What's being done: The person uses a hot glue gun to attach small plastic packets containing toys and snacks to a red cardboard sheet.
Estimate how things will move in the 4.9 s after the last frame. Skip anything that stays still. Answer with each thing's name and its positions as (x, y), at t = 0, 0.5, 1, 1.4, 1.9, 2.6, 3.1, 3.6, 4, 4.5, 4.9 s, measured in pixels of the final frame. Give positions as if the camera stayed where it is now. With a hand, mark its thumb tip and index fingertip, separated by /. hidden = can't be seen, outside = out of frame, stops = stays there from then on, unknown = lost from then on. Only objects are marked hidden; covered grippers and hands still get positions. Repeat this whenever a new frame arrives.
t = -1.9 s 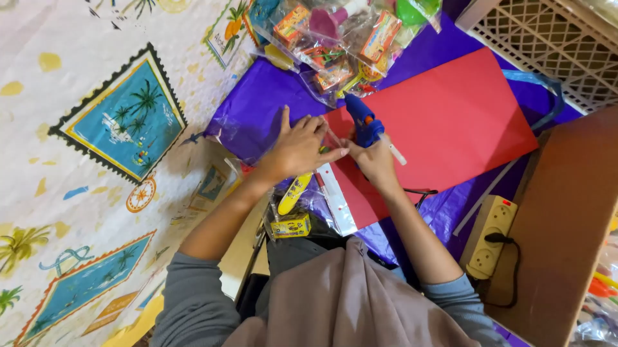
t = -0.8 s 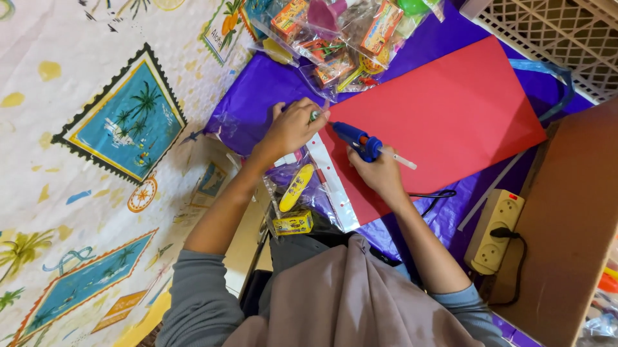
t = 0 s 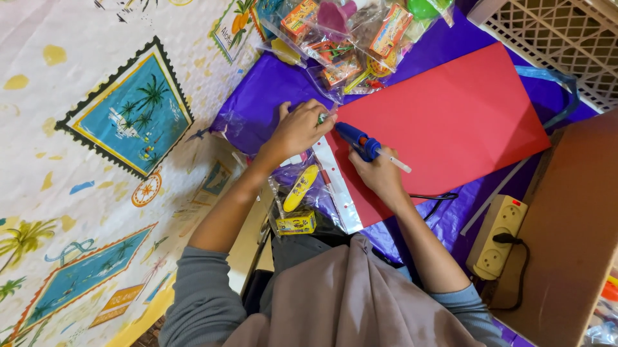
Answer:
blue hot glue gun: (360, 142) (362, 143) (362, 142) (362, 142) (362, 145) (391, 162) (394, 155) (394, 153) (396, 151) (364, 146) (361, 144)
left hand: (334, 117)/(325, 116) (335, 118)/(327, 117) (335, 118)/(326, 117) (334, 119)/(326, 117) (333, 121)/(327, 118) (334, 155)/(329, 125) (333, 160)/(329, 125) (333, 162)/(330, 130) (341, 139)/(329, 134) (338, 119)/(327, 127) (338, 119)/(326, 126)
right hand: (348, 152)/(361, 165) (354, 154)/(366, 168) (355, 155)/(365, 168) (355, 156)/(366, 166) (358, 162)/(364, 157) (380, 178)/(393, 183) (380, 169)/(394, 184) (377, 163)/(384, 174) (372, 153)/(396, 174) (346, 154)/(368, 167) (343, 152)/(364, 161)

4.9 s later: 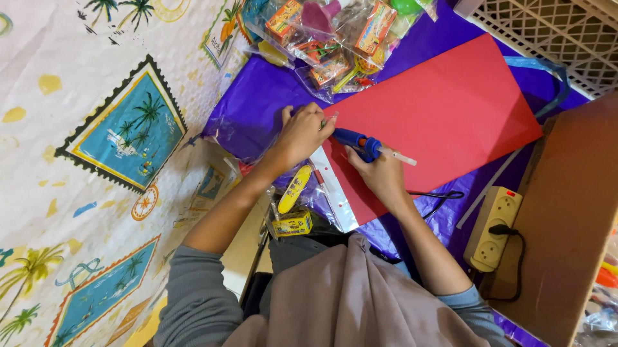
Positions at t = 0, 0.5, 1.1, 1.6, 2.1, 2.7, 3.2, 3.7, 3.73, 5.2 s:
blue hot glue gun: (359, 144) (359, 146) (360, 146) (382, 152) (391, 157) (395, 155) (370, 154) (363, 154) stops
left hand: (335, 119)/(323, 127) (336, 121)/(323, 127) (335, 122)/(323, 128) (336, 140)/(327, 135) (334, 158)/(328, 132) (336, 150)/(330, 144) (335, 135)/(331, 138) stops
right hand: (342, 152)/(363, 160) (344, 155)/(363, 159) (344, 155)/(365, 156) (368, 160)/(386, 164) (371, 164)/(395, 177) (370, 159)/(396, 171) (354, 163)/(371, 166) (348, 163)/(366, 165) (348, 163)/(366, 166) (352, 164)/(365, 155)

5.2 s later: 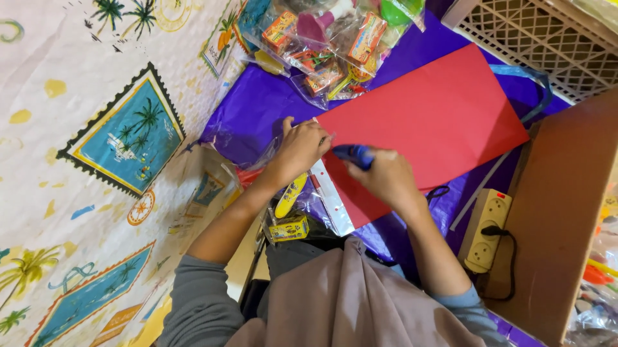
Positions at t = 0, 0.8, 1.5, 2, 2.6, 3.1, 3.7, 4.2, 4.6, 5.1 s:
blue hot glue gun: (354, 155) (386, 175) (384, 172) (362, 168) (362, 165) (361, 164) (361, 163) (361, 167) (358, 161) (387, 163)
left hand: (329, 138)/(327, 142) (327, 154)/(328, 147) (336, 160)/(327, 153) (332, 144)/(328, 145) (331, 143)/(330, 145) (331, 144)/(329, 144) (331, 143)/(329, 144) (332, 142)/(329, 145) (332, 144)/(329, 146) (330, 154)/(328, 151)
right hand: (346, 167)/(358, 159) (374, 184)/(385, 186) (370, 181)/(385, 179) (350, 178)/(362, 174) (349, 174)/(364, 177) (349, 172)/(364, 174) (348, 172)/(364, 175) (351, 176)/(366, 178) (347, 170)/(362, 166) (367, 169)/(382, 167)

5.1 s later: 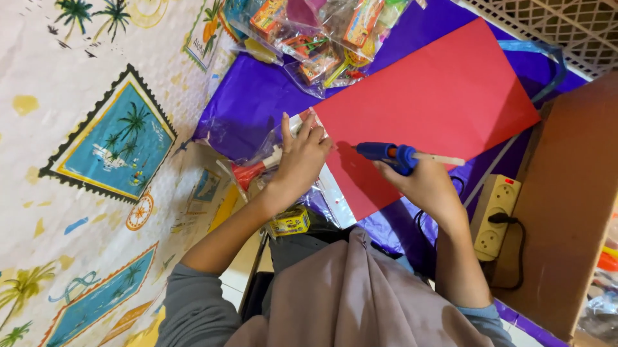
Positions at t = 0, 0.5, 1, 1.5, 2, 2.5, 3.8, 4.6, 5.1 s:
blue hot glue gun: (389, 156) (393, 160) (382, 163) (379, 166) (379, 164) (378, 165) (367, 167) (368, 163) (395, 166)
right hand: (369, 164)/(384, 160) (379, 171)/(392, 162) (370, 172)/(381, 173) (368, 176)/(379, 179) (369, 174)/(379, 175) (367, 175)/(379, 176) (355, 178)/(372, 177) (355, 174)/(367, 167) (383, 178)/(392, 173)

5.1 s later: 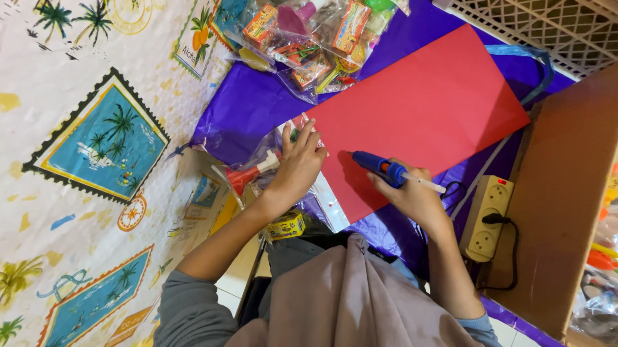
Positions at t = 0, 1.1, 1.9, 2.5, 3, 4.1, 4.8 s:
blue hot glue gun: (381, 169) (373, 168) (365, 179) (360, 176) (358, 180) (406, 156) (412, 158)
left hand: (324, 152)/(320, 152) (317, 156)/(324, 153) (323, 153)/(327, 152) (323, 152)/(325, 153) (322, 152)/(325, 153) (319, 161)/(326, 157) (322, 148)/(320, 139)
right hand: (370, 180)/(380, 175) (369, 186)/(377, 174) (361, 194)/(364, 184) (356, 191)/(362, 181) (356, 197)/(363, 183) (398, 180)/(419, 165) (332, 178)/(328, 154)

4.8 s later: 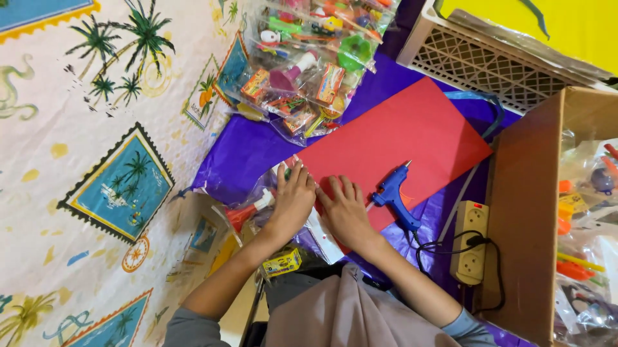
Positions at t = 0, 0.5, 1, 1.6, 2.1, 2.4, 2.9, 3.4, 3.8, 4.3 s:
left hand: (313, 186)/(310, 178) (316, 186)/(312, 178) (314, 181)/(305, 170) (304, 168)/(300, 163) (305, 172)/(300, 164) (305, 170)/(300, 162) (306, 175)/(306, 160) (385, 249)/(384, 236) (432, 252)/(448, 241) (527, 294)/(590, 266)
right hand: (324, 213)/(319, 191) (329, 215)/(322, 192) (324, 215)/(318, 191) (335, 206)/(319, 183) (326, 201)/(316, 184) (340, 204)/(321, 190) (355, 223)/(337, 208) (393, 232)/(382, 214) (463, 286)/(453, 255) outside

